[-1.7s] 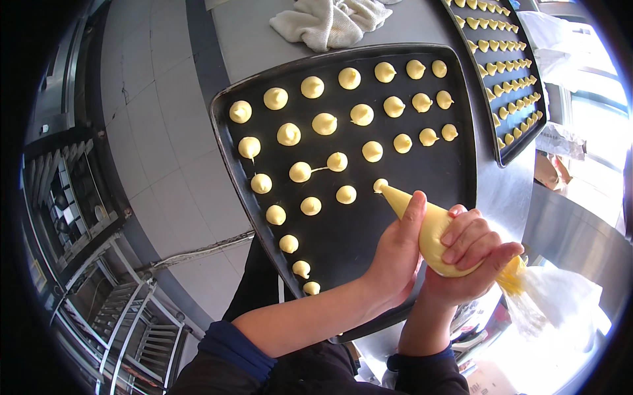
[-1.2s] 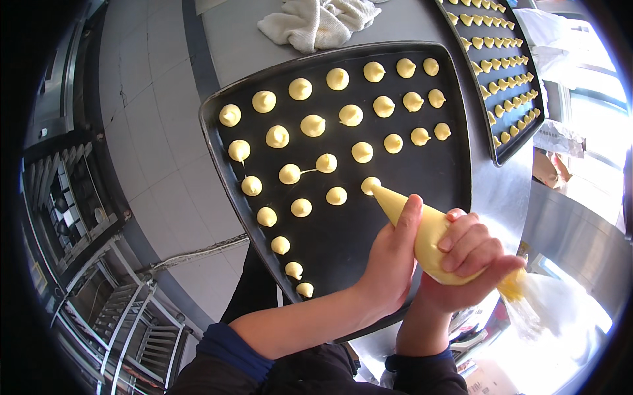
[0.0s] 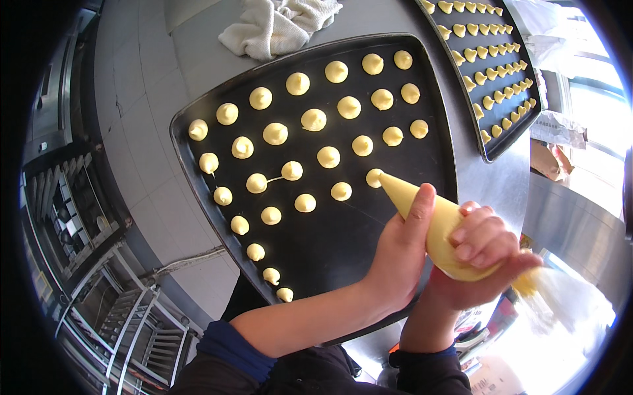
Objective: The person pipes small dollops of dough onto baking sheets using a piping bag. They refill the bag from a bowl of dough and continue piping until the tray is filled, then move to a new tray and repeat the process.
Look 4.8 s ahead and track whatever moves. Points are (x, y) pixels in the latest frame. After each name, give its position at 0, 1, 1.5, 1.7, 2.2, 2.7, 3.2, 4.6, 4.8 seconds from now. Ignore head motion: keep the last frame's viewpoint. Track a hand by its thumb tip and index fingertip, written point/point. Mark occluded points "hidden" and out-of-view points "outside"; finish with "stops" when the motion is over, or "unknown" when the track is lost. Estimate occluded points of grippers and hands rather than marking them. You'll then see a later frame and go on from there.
piping bag of yellow dough: (446, 234) (465, 216) (500, 219) (485, 205) (483, 206) (501, 305) (327, 298) (366, 282) (366, 284)
left hand: (417, 184)/(443, 205) (437, 171)/(460, 195) (485, 172)/(497, 196) (463, 165)/(481, 187) (463, 167)/(479, 187) (485, 244)/(496, 258) (305, 256)/(345, 263) (343, 241)/(376, 251) (347, 243)/(379, 253)
right hand: (541, 262)/(472, 271) (546, 225)/(493, 246) (573, 244)/(525, 259) (557, 215)/(513, 233) (556, 213)/(512, 232) (534, 371)/(540, 295) (404, 337)/(341, 336) (445, 306)/(383, 316) (448, 307)/(386, 318)

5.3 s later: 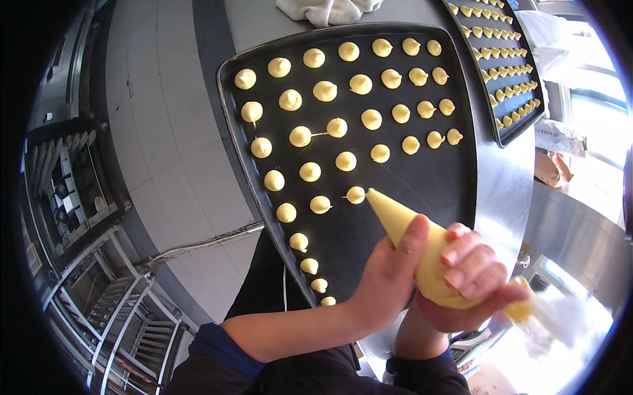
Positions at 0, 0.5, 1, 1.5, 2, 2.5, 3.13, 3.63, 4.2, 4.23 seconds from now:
piping bag of yellow dough: (434, 265) (436, 229) (438, 231) (465, 223) (461, 221) (503, 231) (482, 212) (518, 224) (496, 205) (496, 205)
left hand: (410, 214)/(440, 235) (414, 192)/(437, 209) (416, 192)/(439, 212) (445, 184)/(466, 208) (442, 186)/(462, 208) (490, 189)/(504, 215) (465, 177)/(481, 200) (506, 186)/(515, 209) (481, 173)/(494, 198) (482, 173)/(494, 198)
right hand: (527, 287)/(457, 300) (518, 234)/(463, 256) (522, 241)/(465, 260) (541, 234)/(490, 250) (534, 226)/(489, 247) (565, 260)/(524, 263) (547, 219)/(506, 236) (573, 251)/(538, 254) (554, 212)/(518, 226) (555, 213)/(518, 226)

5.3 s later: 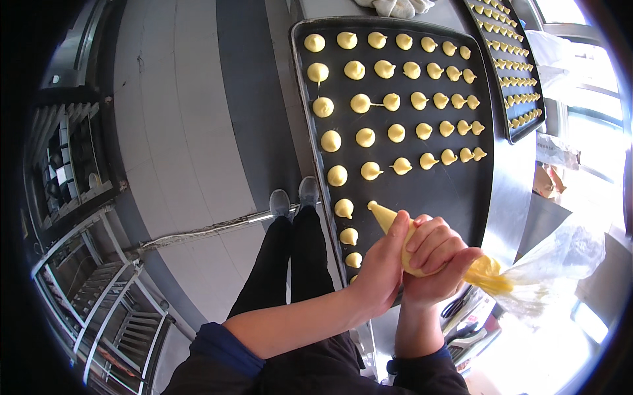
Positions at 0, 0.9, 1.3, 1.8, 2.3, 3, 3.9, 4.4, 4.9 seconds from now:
piping bag of yellow dough: (410, 246) (450, 269) (441, 235) (444, 238) (466, 229) (471, 230) (482, 220) (509, 226) (495, 214)
left hand: (394, 214)/(421, 227) (431, 224)/(452, 242) (424, 204)/(443, 221) (426, 206)/(445, 224) (451, 199)/(466, 215) (457, 201)/(469, 218) (470, 195)/(482, 211) (501, 198)/(508, 216) (485, 188)/(495, 207)
right hand: (484, 255)/(427, 272) (521, 286)/(463, 292) (508, 239)/(461, 258) (512, 243)/(465, 259) (529, 234)/(487, 248) (534, 237)/(491, 250) (536, 222)/(501, 236) (558, 244)/(526, 246) (543, 215)/(513, 230)

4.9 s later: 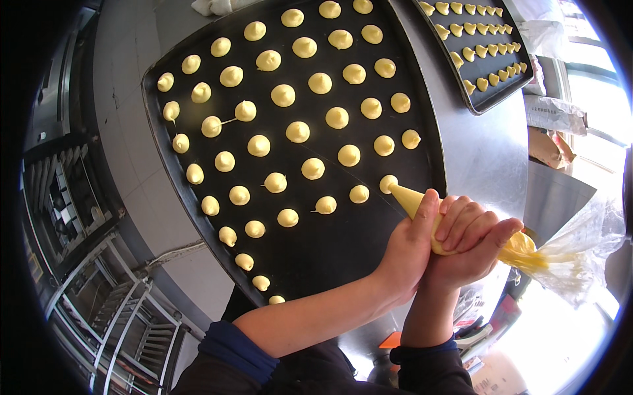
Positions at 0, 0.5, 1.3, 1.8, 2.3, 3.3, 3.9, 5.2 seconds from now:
piping bag of yellow dough: (438, 227) (473, 257) (463, 214) (499, 285) outside (289, 335) (289, 311) (331, 296)
left hand: (423, 188)/(449, 212) (463, 213)/(480, 234) (453, 182)/(473, 203) (473, 307)/(458, 285) outside outside outside outside
right hand: (520, 228)/(467, 252) (554, 286)/(498, 289) (537, 218)/(490, 235) (568, 318)/(521, 322) outside (330, 336)/(299, 327) (338, 300)/(305, 303) (398, 288)/(349, 297)

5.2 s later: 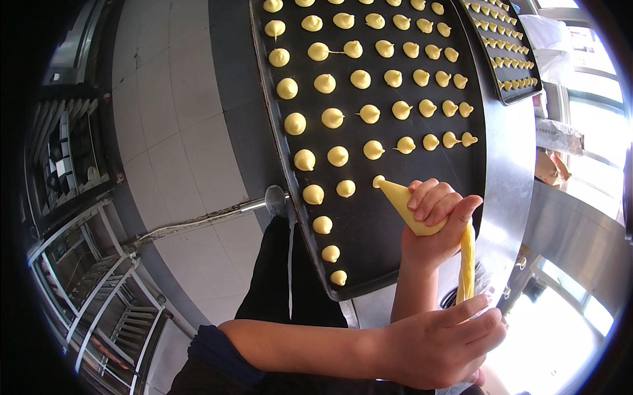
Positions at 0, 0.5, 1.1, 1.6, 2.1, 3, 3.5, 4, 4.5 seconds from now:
piping bag of yellow dough: (420, 221) (422, 222) (452, 214) (450, 212) (465, 211) (471, 204) (499, 206) (484, 196) (487, 198)
left hand: (493, 348)/(495, 335) (496, 350)/(501, 336) (501, 356)/(506, 318) (505, 350)/(510, 309) (513, 344)/(518, 307) (524, 328)/(517, 299) (520, 331)/(517, 302) (523, 316)/(510, 291) (525, 315)/(514, 291)
right hand: (481, 205)/(431, 226) (487, 207)/(436, 226) (507, 199)/(464, 220) (502, 194)/(461, 218) (521, 203)/(482, 211) (513, 187)/(479, 210) (542, 202)/(521, 193) (520, 184)/(492, 203) (526, 187)/(497, 204)

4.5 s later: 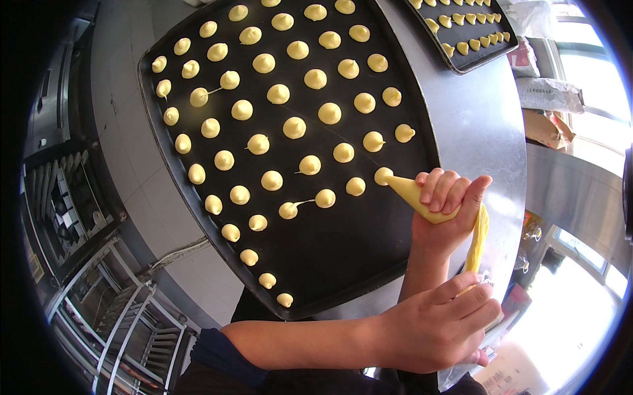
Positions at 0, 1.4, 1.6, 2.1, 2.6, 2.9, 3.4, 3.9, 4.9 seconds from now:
piping bag of yellow dough: (432, 209) (472, 196) (481, 239) (297, 288) (295, 290) (300, 292) (325, 276) (329, 277) (363, 265)
left hand: (485, 357)/(474, 324) (489, 358)/(475, 329) outside/(464, 370) outside outside outside outside/(386, 391) outside/(391, 390) outside/(411, 378)
right hand: (494, 184)/(450, 214) (531, 200)/(498, 183) (541, 240)/(507, 236) (349, 258)/(316, 289) (347, 259)/(317, 287) (360, 270)/(315, 292) (392, 251)/(349, 278) (396, 248)/(356, 277) (433, 235)/(389, 264)

